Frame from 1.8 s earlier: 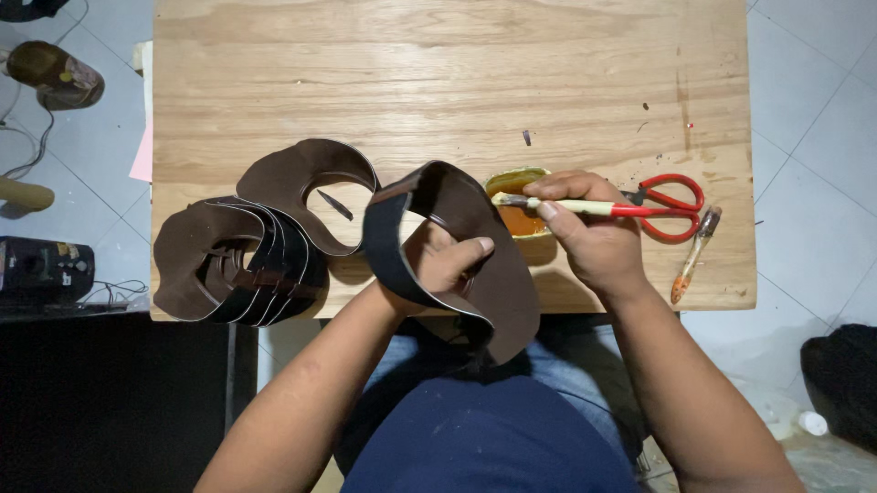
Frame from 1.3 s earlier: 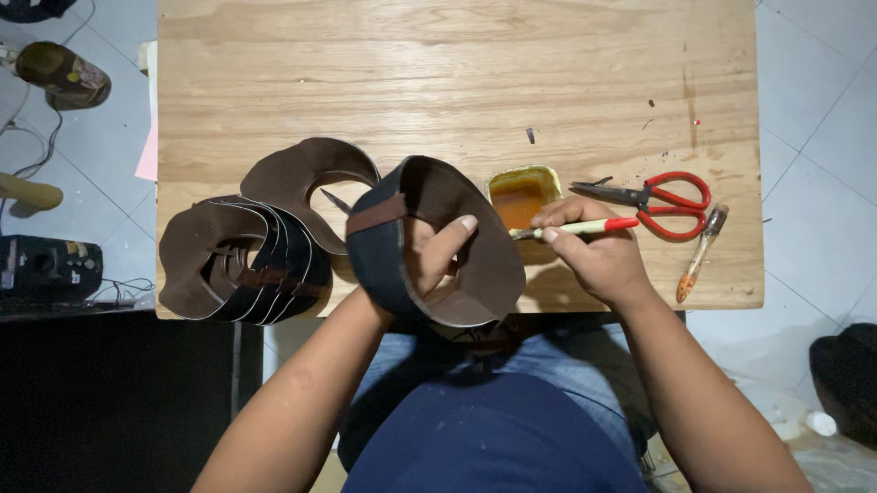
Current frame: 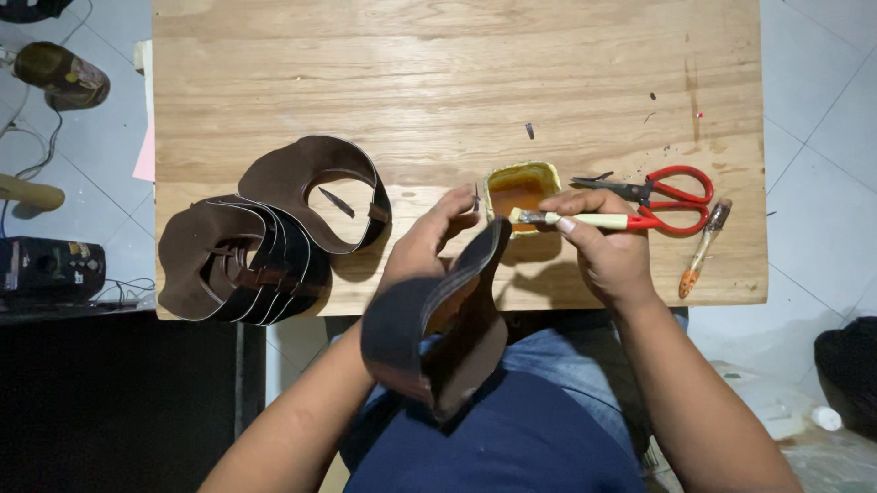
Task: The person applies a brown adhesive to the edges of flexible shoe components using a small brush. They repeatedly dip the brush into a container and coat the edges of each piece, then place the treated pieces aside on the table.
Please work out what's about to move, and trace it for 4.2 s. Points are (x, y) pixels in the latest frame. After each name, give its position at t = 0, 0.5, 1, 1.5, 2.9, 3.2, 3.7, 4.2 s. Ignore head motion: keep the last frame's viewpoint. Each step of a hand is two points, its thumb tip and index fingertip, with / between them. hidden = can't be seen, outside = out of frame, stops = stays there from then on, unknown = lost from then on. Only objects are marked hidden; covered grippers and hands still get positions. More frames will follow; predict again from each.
black and brown shoe upper: (441, 322) (441, 301) (439, 303) (423, 295) (436, 331) (437, 332) (397, 274) (415, 260)
cream brush with red tip: (578, 219) (568, 225) (579, 222) (599, 232) (569, 221) (570, 223) (544, 195) (586, 214)
left hand: (466, 251)/(478, 222) (464, 257)/(460, 278) (462, 253)/(472, 261) (451, 273)/(451, 270) (460, 270)/(479, 286) (457, 271)/(477, 283) (444, 267)/(455, 270) (461, 262)/(477, 260)
right hand: (563, 224)/(568, 213) (551, 227)/(554, 214) (557, 219)/(561, 209) (583, 229)/(580, 223) (552, 226)/(556, 211) (551, 225)/(555, 213) (531, 202)/(540, 189) (568, 218)/(567, 210)

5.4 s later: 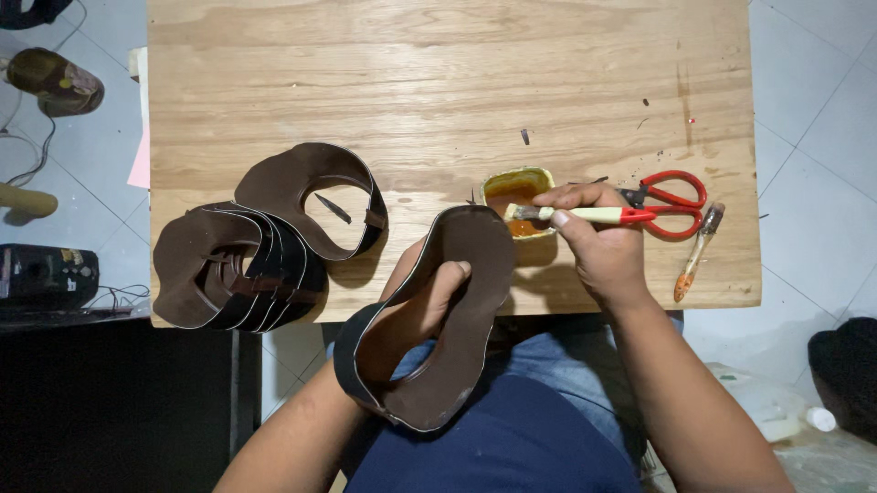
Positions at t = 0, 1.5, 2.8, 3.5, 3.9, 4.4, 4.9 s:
black and brown shoe upper: (436, 322) (436, 312) (435, 327) (440, 309) stops
cream brush with red tip: (580, 215) (578, 242) (595, 237) (575, 248) (571, 266) (562, 262) (570, 206)
left hand: (465, 264)/(485, 254) (459, 254)/(483, 240) (465, 284)/(468, 255) (478, 297)/(483, 270) (471, 294)/(477, 260) (469, 281)/(470, 252) (464, 287)/(464, 266)
right hand: (555, 216)/(561, 205) (556, 241)/(557, 233) (569, 235)/(572, 229) (552, 246)/(552, 231) (542, 262)/(543, 255) (539, 271)/(539, 263) (546, 215)/(553, 203)

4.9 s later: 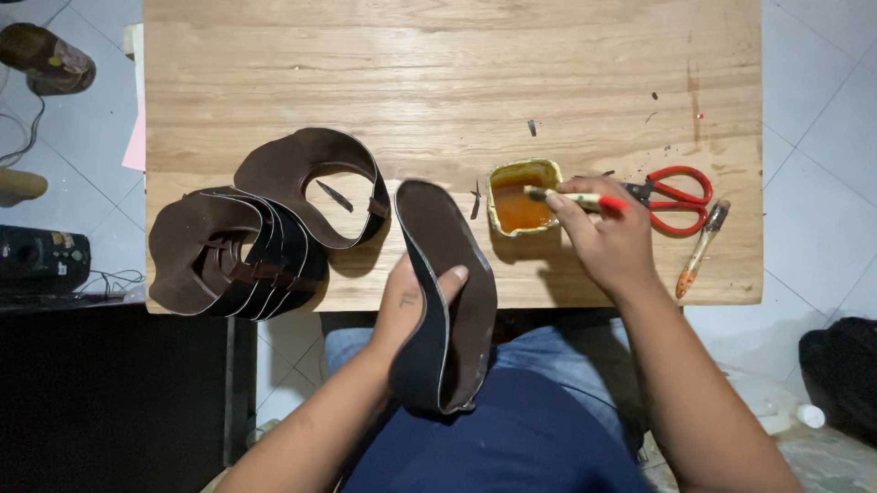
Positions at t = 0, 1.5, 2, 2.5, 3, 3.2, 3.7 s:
black and brown shoe upper: (444, 299) (456, 251) (441, 232) (448, 242) (460, 244) (437, 231) (436, 230)
cream brush with red tip: (575, 200) (575, 218) (566, 254) (575, 230) (587, 201) (566, 231) (562, 261)
left hand: (467, 278)/(468, 258) (478, 247)/(484, 239) (466, 231)/(469, 220) (480, 250)/(478, 240) (477, 239)/(480, 228) (466, 223)/(461, 228) (463, 217)/(458, 227)
right hand: (551, 209)/(558, 196) (550, 225)/(553, 211) (540, 262)/(540, 250) (545, 231)/(547, 221) (562, 198)/(562, 188) (545, 233)/(544, 222) (529, 257)/(529, 245)

